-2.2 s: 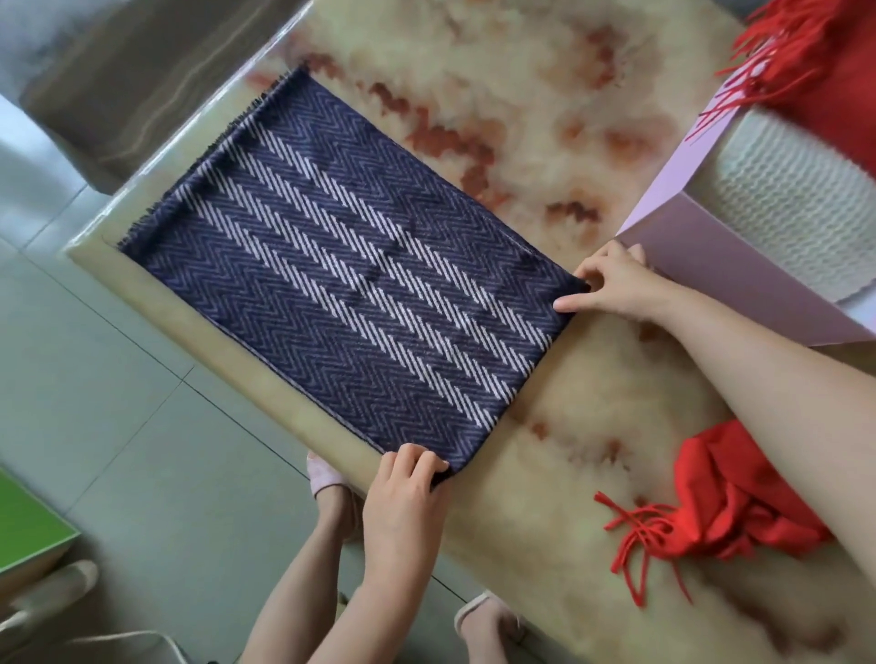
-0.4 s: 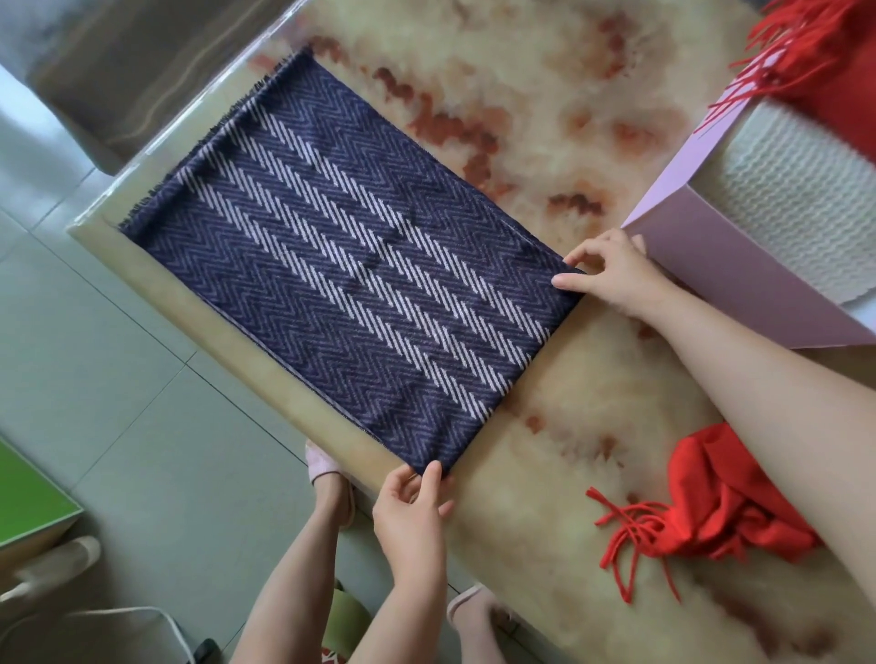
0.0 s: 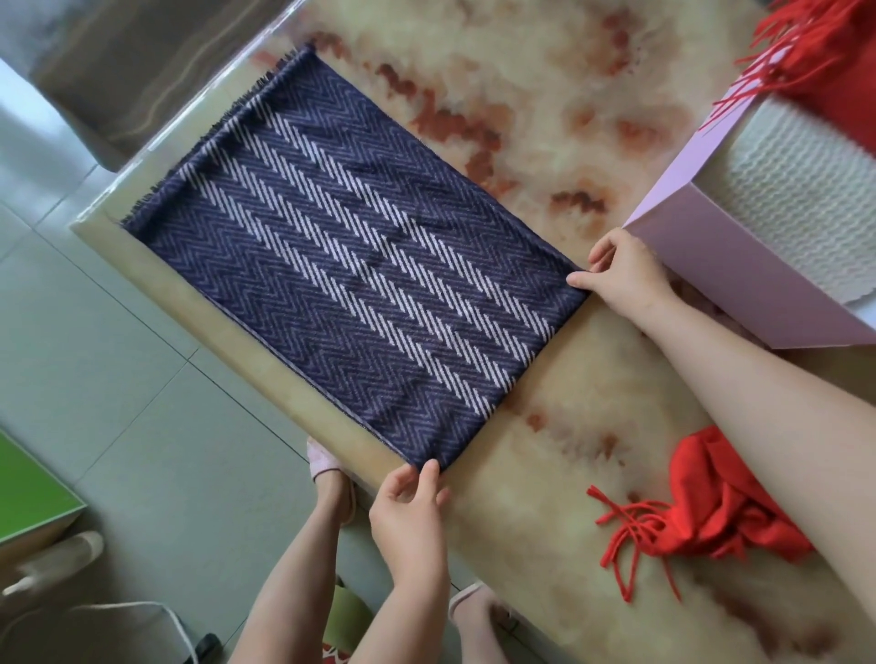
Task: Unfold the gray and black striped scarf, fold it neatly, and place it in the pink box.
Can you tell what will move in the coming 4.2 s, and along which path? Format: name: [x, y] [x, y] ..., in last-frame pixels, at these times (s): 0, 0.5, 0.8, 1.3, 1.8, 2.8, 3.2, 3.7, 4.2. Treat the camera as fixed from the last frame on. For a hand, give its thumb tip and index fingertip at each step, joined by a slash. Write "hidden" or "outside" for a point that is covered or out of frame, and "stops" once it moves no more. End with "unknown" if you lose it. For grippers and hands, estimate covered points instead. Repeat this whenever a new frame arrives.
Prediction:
dark striped herringbone scarf: [356, 260] [359, 258] [361, 263] [324, 237] [280, 196] [251, 175] [271, 191] [268, 184] [271, 177]
left hand: [428, 460]/[422, 464] [429, 458]/[417, 457] [425, 459]/[388, 454] [338, 407]/[335, 377] [201, 275]/[192, 264] [156, 195]/[142, 161] [234, 237]/[208, 181] [179, 202]/[154, 156] [169, 197]/[161, 175]
right hand: [568, 277]/[589, 261] [564, 277]/[585, 268] [578, 261]/[581, 239] [562, 231]/[509, 224] [336, 101]/[345, 86] [279, 68]/[304, 36] [296, 143]/[317, 91] [340, 149]/[383, 108] [248, 302]/[298, 278]

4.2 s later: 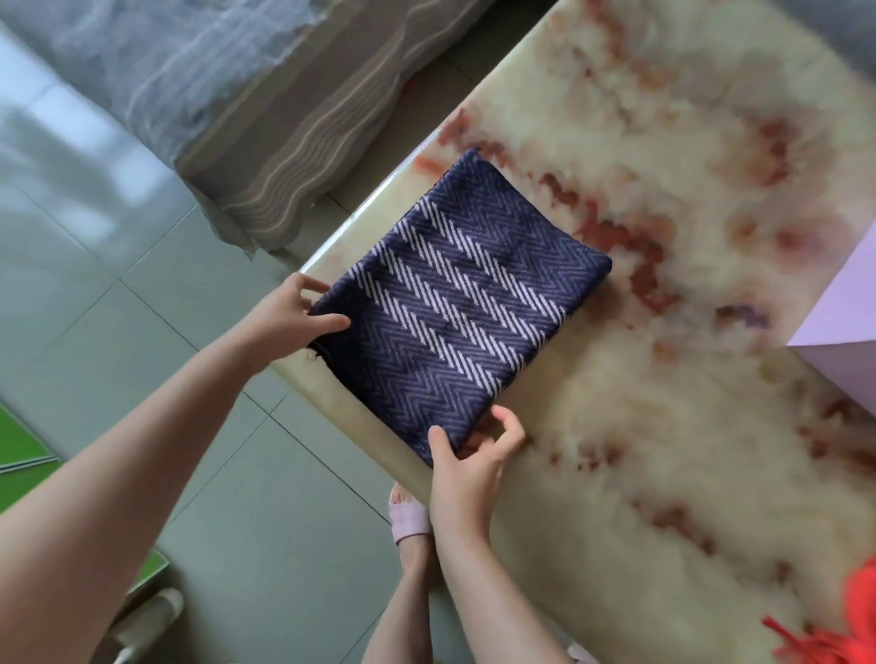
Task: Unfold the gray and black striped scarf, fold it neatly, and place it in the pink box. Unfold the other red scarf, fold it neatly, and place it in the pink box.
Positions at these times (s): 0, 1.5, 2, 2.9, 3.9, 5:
dark striped herringbone scarf: [454, 298] [505, 255] [511, 250] [500, 284] outside outside
left hand: [351, 317]/[334, 288] [475, 198]/[456, 158] [456, 164]/[436, 164] [430, 242]/[467, 248] outside outside
right hand: [433, 428]/[484, 405] [590, 248]/[593, 282] [591, 261]/[593, 291] [566, 338]/[561, 286] outside outside

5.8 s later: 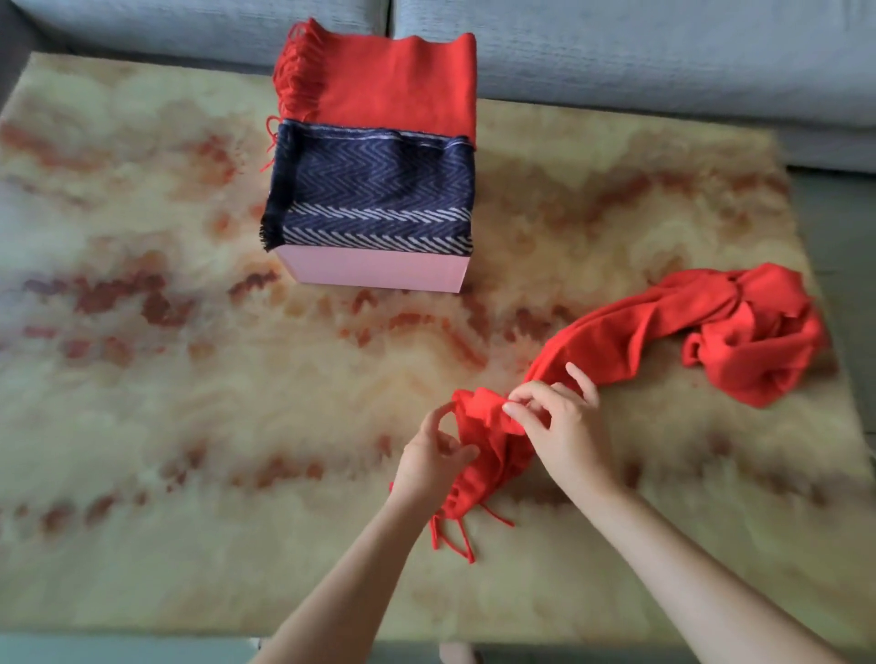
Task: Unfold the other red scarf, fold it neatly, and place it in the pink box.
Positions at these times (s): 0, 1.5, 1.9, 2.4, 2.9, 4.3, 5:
long red fringed scarf: [602, 342] [492, 371] [477, 368] [309, 356] [181, 453] outside outside
left hand: [476, 449]/[463, 412] [349, 449]/[333, 431] [300, 443]/[306, 449] [240, 474]/[262, 472] [108, 538]/[118, 541] outside outside
right hand: [507, 400]/[511, 405] [298, 414]/[302, 403] [263, 355]/[254, 353] [149, 376]/[137, 365] [110, 340]/[95, 329] outside outside

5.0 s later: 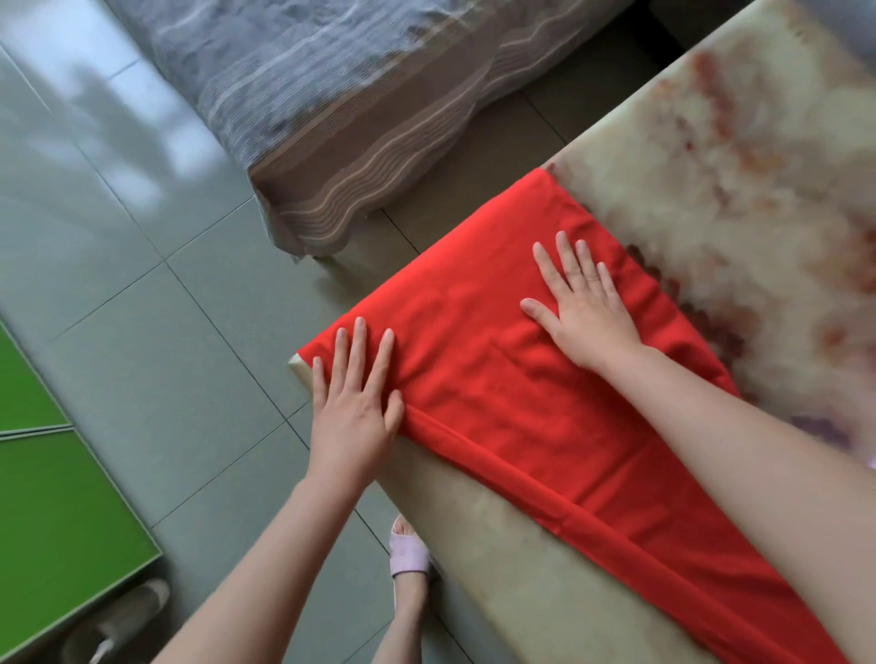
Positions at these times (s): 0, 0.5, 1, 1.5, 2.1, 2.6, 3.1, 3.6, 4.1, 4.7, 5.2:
long red fringed scarf: [589, 438] [653, 459] [667, 486] [699, 519] [690, 517] [685, 507] [697, 511] [696, 512] [698, 550] [710, 566] [694, 567]
left hand: [394, 389]/[384, 329] [451, 485]/[462, 449] [503, 538]/[512, 509] [561, 563]/[544, 557] [584, 586]/[581, 572] [581, 538]/[569, 529] [573, 564]/[581, 546] [588, 600]/[594, 581] [578, 657]/[557, 637] [653, 592]/[656, 562] [749, 565]/[777, 500]
right hand: [527, 300]/[546, 242] [540, 520]/[557, 487] [608, 612]/[634, 592] [683, 654]/outside [643, 650]/[674, 630] [656, 626]/[674, 634] [690, 636]/[690, 642] [649, 634]/[662, 634] outside [772, 608]/[777, 588] [826, 579]/[857, 574]

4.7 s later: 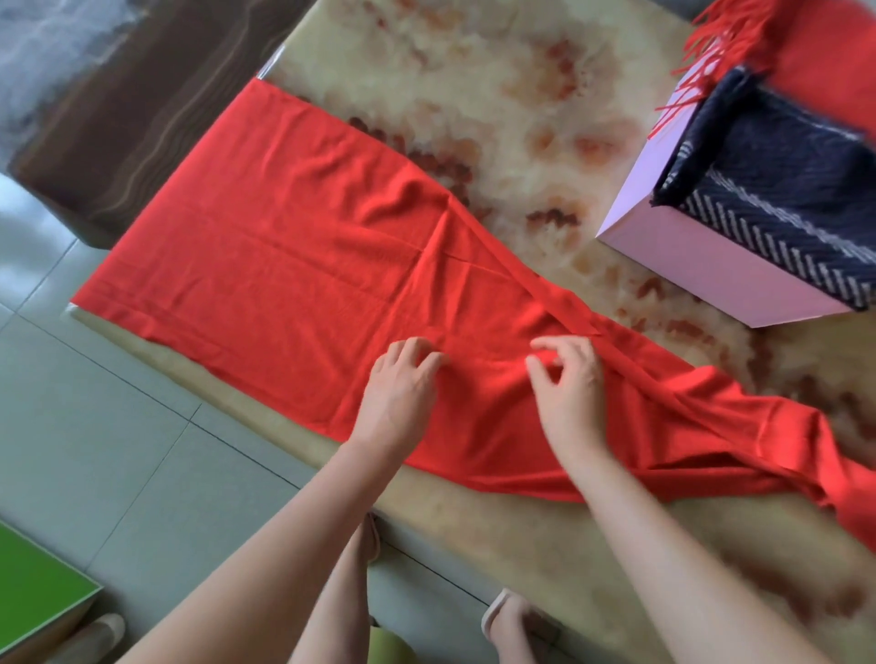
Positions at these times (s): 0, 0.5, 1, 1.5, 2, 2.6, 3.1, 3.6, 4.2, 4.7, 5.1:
long red fringed scarf: [479, 349] [486, 363] [524, 359] [536, 365] [527, 367] [608, 399] [660, 419] [677, 432] [702, 441] [764, 434] [755, 414]
left hand: [428, 382]/[442, 366] [524, 343]/[528, 283] [547, 338]/[544, 270] [562, 341]/[558, 267] [651, 498]/[670, 457] [713, 568]/[714, 562] [781, 580]/[801, 543] [801, 561]/[801, 552] [853, 574]/outside outside outside
right hand: [530, 361]/[529, 344] [579, 328]/[596, 314] [627, 282]/[640, 277] [665, 299]/[700, 296] [772, 448]/[792, 437] outside/[875, 390] [874, 524]/outside outside outside outside outside

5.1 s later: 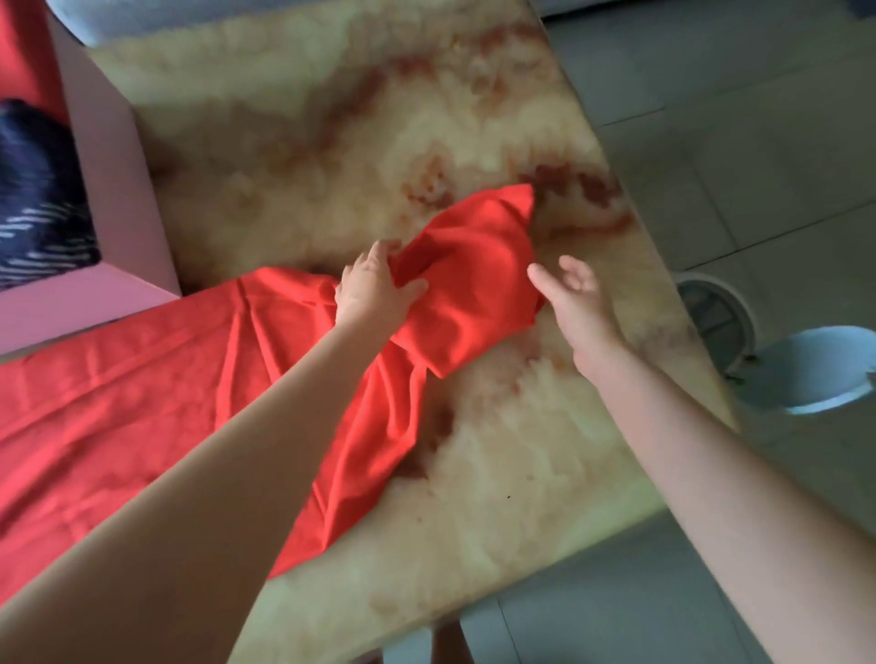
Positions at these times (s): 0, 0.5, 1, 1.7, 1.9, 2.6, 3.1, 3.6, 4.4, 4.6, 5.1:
long red fringed scarf: [192, 390] [208, 351] [378, 413] [413, 396] [434, 390] [478, 375] [480, 370] [488, 376] [494, 373] [500, 374] [532, 370]
left hand: [422, 280]/[399, 246] [388, 230]/[386, 232] [451, 249]/[445, 225] [524, 263]/[491, 219] [532, 232]/[514, 221] [568, 212]/[557, 203] [557, 208]/[546, 176] [536, 196]/[520, 183] [560, 190]/[549, 174] [600, 197]/[574, 181] [619, 184]/[640, 174]
right hand: [529, 272]/[551, 265] [576, 292]/[578, 297] [666, 323]/[680, 321] [664, 323]/[661, 328] [767, 308]/[762, 300] [712, 359]/[721, 353] [631, 369]/[669, 378] [692, 402]/[740, 403] [682, 444]/[700, 446] [693, 402]/[722, 418] [751, 405]/[742, 420]

